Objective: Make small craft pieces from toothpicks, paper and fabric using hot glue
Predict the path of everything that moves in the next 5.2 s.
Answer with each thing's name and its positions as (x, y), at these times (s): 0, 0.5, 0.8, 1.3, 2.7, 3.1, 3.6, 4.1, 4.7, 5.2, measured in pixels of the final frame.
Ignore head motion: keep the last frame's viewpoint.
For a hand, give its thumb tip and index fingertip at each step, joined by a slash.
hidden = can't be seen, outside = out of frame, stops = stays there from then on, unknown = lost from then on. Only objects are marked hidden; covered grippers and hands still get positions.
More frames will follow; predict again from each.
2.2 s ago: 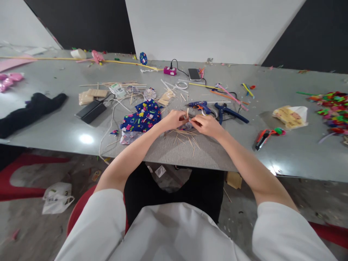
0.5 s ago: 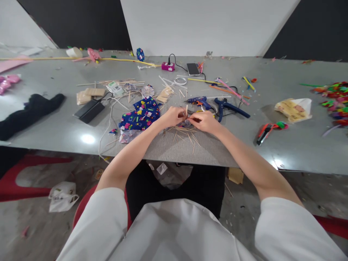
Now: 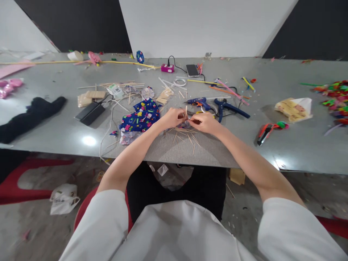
right hand: (189, 122)/(192, 125) (190, 126)/(189, 126) (188, 130)/(188, 125) (191, 126)/(192, 127) (192, 123)/(193, 124) (192, 125)/(193, 124) (191, 125)/(190, 124) (192, 123)/(189, 123) (201, 113)/(193, 112) (209, 103)/(205, 104)

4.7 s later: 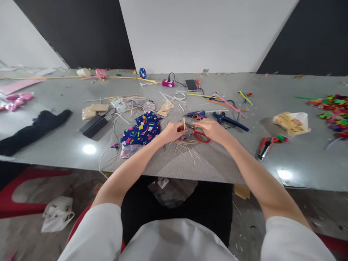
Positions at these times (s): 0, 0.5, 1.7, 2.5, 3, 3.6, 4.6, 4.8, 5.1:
small floral fabric parasol with wooden stick: (185, 133) (186, 131) (186, 132) (180, 130) stops
blue hot glue gun: (198, 115) (198, 115) (204, 109) (204, 110) (199, 115) (196, 117) stops
left hand: (186, 131)/(186, 131) (187, 130)/(187, 129) (185, 136)/(186, 130) (182, 124)/(182, 123) (180, 121)/(179, 121) (180, 120)/(178, 125) (181, 122)/(182, 124) stops
right hand: (200, 126)/(192, 125) (207, 117)/(203, 118) (206, 116)/(208, 113) (201, 118)/(210, 117) (198, 123)/(205, 118) (198, 126)/(202, 122) stops

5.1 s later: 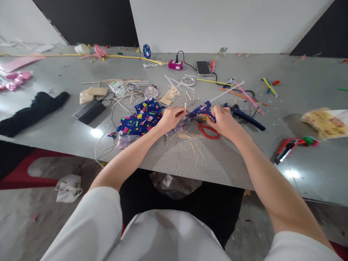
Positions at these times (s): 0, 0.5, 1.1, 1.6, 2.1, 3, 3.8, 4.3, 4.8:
blue hot glue gun: (203, 109) (203, 108) (204, 108) (204, 108) (212, 105) (211, 107) stops
right hand: (206, 119)/(210, 116) (207, 118)/(210, 117) (208, 118)/(210, 117) (207, 118)/(210, 117) (209, 113)/(218, 112) (212, 111)/(208, 113) (199, 121)/(194, 122) (195, 122)/(192, 122) (195, 122)/(192, 122)

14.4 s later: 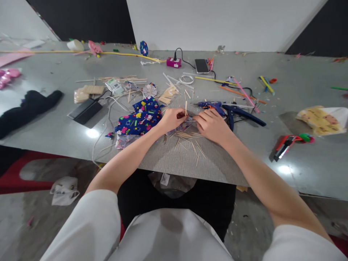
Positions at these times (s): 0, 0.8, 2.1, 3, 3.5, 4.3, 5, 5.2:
left hand: (187, 118)/(187, 118) (187, 117)/(187, 118) (187, 116)/(188, 111) (187, 113)/(189, 96) (187, 117)/(192, 117) (187, 115)/(196, 115) (192, 122)/(193, 122) (191, 122)/(193, 123)
right hand: (198, 122)/(192, 121) (199, 122)/(194, 119) (193, 129)/(192, 129) (191, 127)/(190, 126) stops

